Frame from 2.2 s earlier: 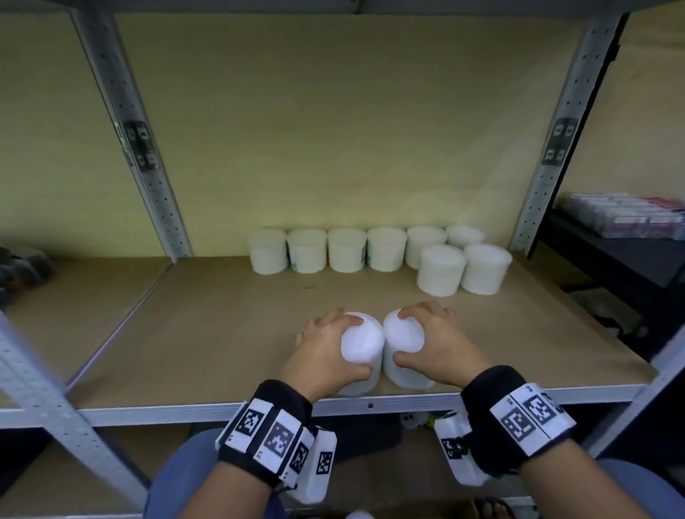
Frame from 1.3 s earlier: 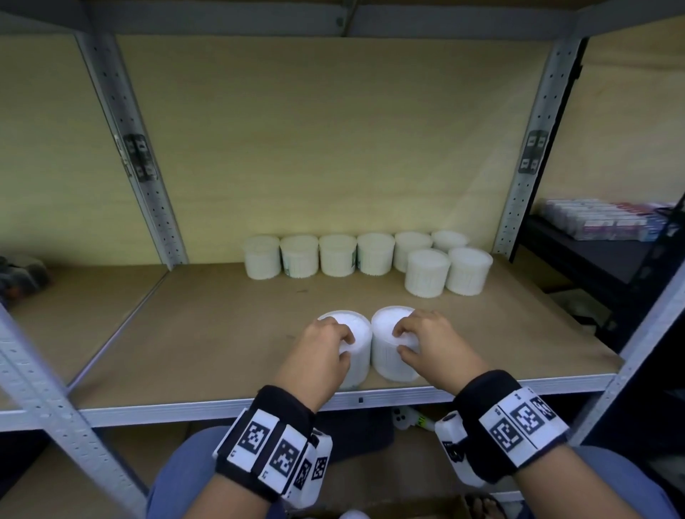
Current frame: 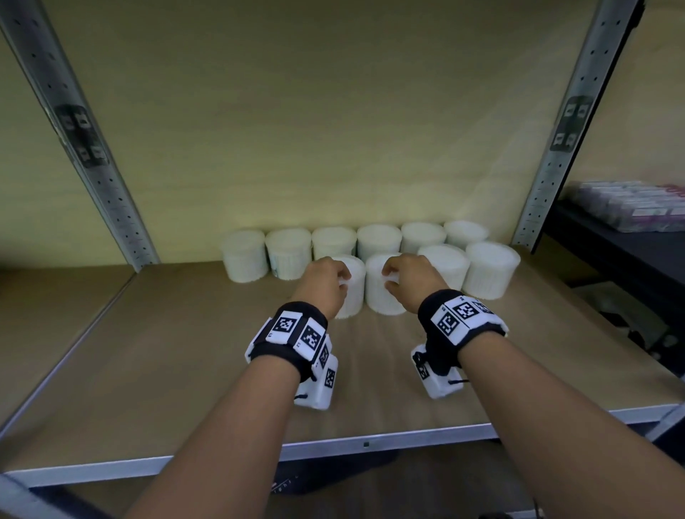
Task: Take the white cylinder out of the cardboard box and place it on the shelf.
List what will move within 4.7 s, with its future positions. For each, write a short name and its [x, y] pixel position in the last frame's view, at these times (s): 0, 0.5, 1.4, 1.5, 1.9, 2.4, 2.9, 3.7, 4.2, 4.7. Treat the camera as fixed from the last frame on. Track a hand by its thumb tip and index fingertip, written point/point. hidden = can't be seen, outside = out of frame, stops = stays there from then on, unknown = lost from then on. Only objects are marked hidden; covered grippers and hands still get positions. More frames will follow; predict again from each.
white cylindrical tub: [382, 285] [380, 277] [391, 274] stops
white cylindrical tub: hidden hidden outside outside outside outside outside outside outside [291, 498]
white cylindrical tub: outside outside outside outside outside outside outside [361, 514] [383, 465] [380, 386]
left hand: [342, 281]/[347, 272] [345, 276]/[348, 264] [339, 468]/[334, 444] [330, 488]/[327, 468] outside outside outside outside/[314, 496] outside/[332, 461] [328, 452]/[302, 380]
right hand: [389, 280]/[386, 270] [386, 278]/[385, 263] [383, 469]/[378, 447] [373, 493]/[369, 475] outside outside outside outside/[344, 512] outside/[355, 473] [374, 493]/[358, 404]

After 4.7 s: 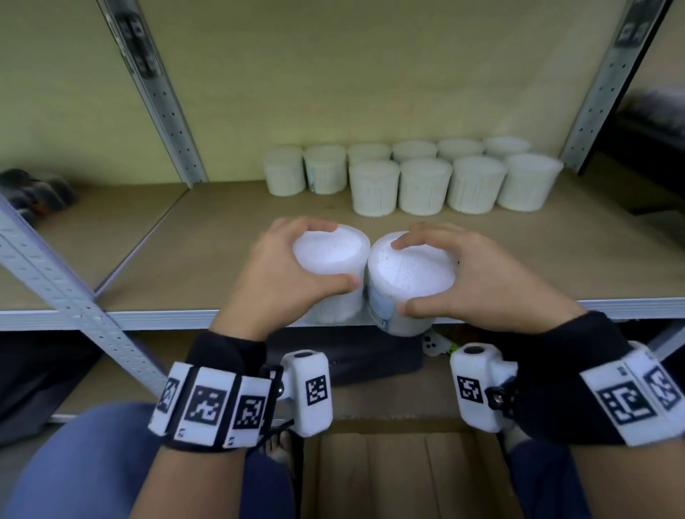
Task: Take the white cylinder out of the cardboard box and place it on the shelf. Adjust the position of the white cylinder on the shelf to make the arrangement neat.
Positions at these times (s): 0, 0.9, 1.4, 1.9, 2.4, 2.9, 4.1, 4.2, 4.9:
white cylindrical tub: [333, 272] [324, 264] [298, 247] [277, 210] [283, 189] [284, 186] [292, 175] stops
white cylindrical tub: [408, 281] [385, 264] [351, 245] [320, 208] [321, 190] [321, 187] [334, 181] stops
left hand: [361, 280]/[340, 228] [330, 262]/[332, 246] [290, 240]/[304, 230] [269, 203]/[279, 198] [275, 185]/[285, 180] [281, 183]/[285, 174] [505, 164]/[485, 154] stops
right hand: [400, 312]/[388, 248] [401, 266]/[389, 252] [364, 240]/[355, 235] [326, 202]/[320, 200] [334, 182]/[319, 180] [331, 184]/[322, 174] [519, 155]/[528, 148] stops

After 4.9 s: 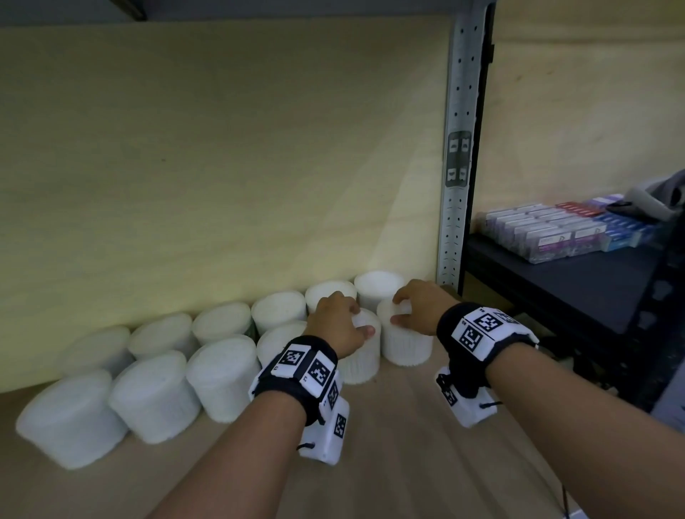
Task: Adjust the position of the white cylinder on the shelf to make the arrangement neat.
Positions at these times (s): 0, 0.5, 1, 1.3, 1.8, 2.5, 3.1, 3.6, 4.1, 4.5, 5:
right hand: [389, 315]/[395, 297] [404, 315]/[388, 302] [390, 315]/[407, 297] [405, 317]/[393, 298] [386, 317]/[404, 299] [395, 308]/[395, 289] [406, 317]/[391, 302] [388, 317]/[403, 299] [398, 311]/[393, 293] [391, 320]/[393, 298] [392, 320]/[394, 299]

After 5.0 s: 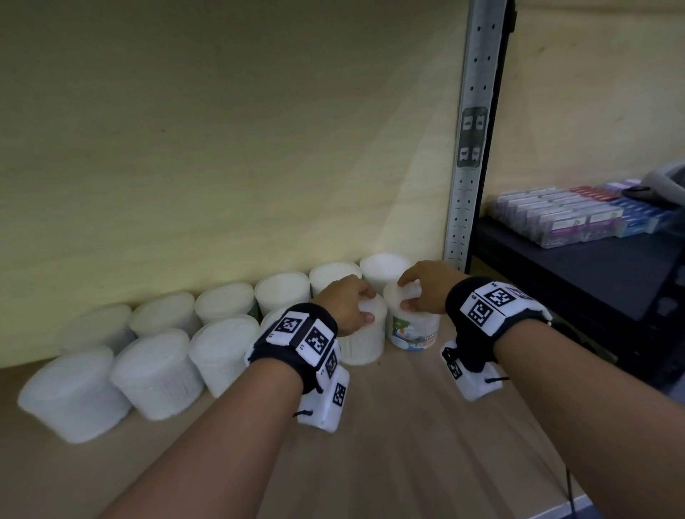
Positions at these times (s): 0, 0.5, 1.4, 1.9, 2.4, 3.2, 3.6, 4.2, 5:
white cylindrical tub: [364, 333] [364, 332] [365, 331] [363, 331] [365, 331] [364, 332] [365, 332] [394, 379] [437, 454]
white cylindrical tub: [412, 318] [412, 317] [414, 318] [413, 318] [413, 318] [414, 318] [412, 319] [451, 363] [516, 443]
left hand: [373, 314]/[371, 289] [380, 308]/[358, 288] [382, 307]/[357, 291] [365, 312]/[371, 285] [382, 309]/[360, 287] [379, 314]/[366, 287] [379, 315]/[364, 288] [417, 364]/[395, 326] [476, 448]/[438, 396]
right hand: [398, 303]/[401, 281] [398, 302]/[402, 281] [399, 302]/[402, 281] [399, 301]/[402, 282] [399, 302]/[402, 281] [400, 303]/[403, 282] [396, 297]/[405, 277] [434, 346]/[440, 317] [492, 416]/[494, 370]

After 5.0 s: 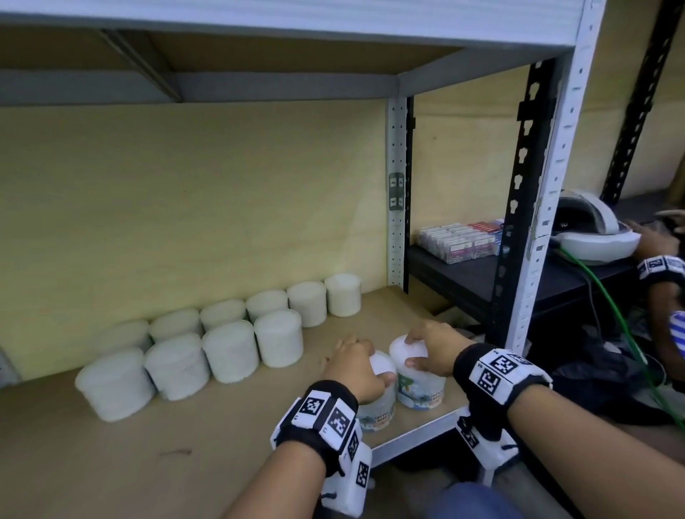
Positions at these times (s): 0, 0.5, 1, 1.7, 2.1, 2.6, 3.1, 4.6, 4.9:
white cylindrical tub: [418, 373] [418, 346] stops
left hand: [392, 373]/[374, 352] [358, 348]/[346, 325] [237, 336]/[230, 321] stops
right hand: [404, 358]/[408, 336] [390, 337]/[392, 320] [275, 326]/[281, 314] [258, 327]/[274, 311] [258, 324]/[273, 309] [264, 319]/[271, 305] [273, 331]/[271, 310] [265, 330]/[275, 308] [278, 330]/[266, 312]

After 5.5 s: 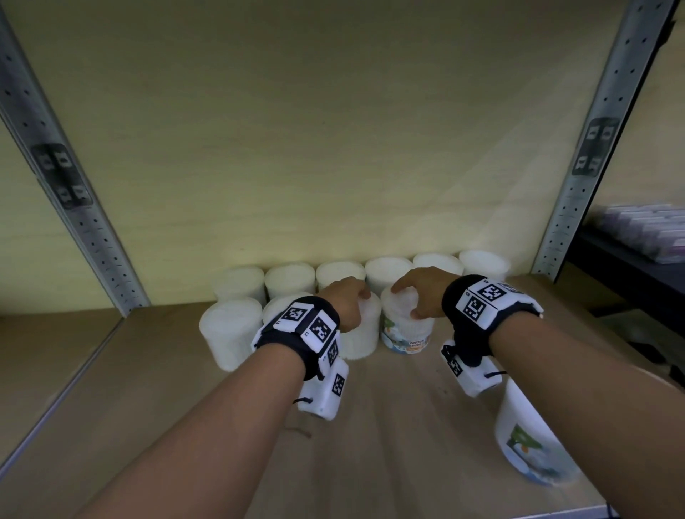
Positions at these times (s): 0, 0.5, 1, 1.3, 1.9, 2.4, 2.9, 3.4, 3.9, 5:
white cylindrical tub: [361, 329] [361, 328] [358, 327] [359, 328] [358, 328] [359, 327] [359, 328] [359, 328] [362, 368] [398, 474]
white cylindrical tub: [406, 321] [406, 321] [405, 321] [405, 320] [406, 321] [406, 320] [405, 321] [406, 321] [420, 360] [485, 467]
left hand: [349, 311]/[365, 287] [373, 309]/[354, 289] [354, 303]/[363, 287] [374, 309]/[354, 290] [352, 311]/[368, 289] [370, 309]/[356, 287] [371, 307]/[355, 289] [368, 311]/[358, 288] [376, 351]/[365, 322] [419, 438]/[404, 393]
right hand: [411, 312]/[393, 285] [411, 312]/[393, 284] [411, 312]/[393, 283] [411, 311]/[393, 283] [411, 312]/[393, 283] [410, 313]/[392, 284] [412, 312]/[394, 284] [412, 313]/[394, 285] [425, 351]/[404, 314] [484, 446]/[451, 394]

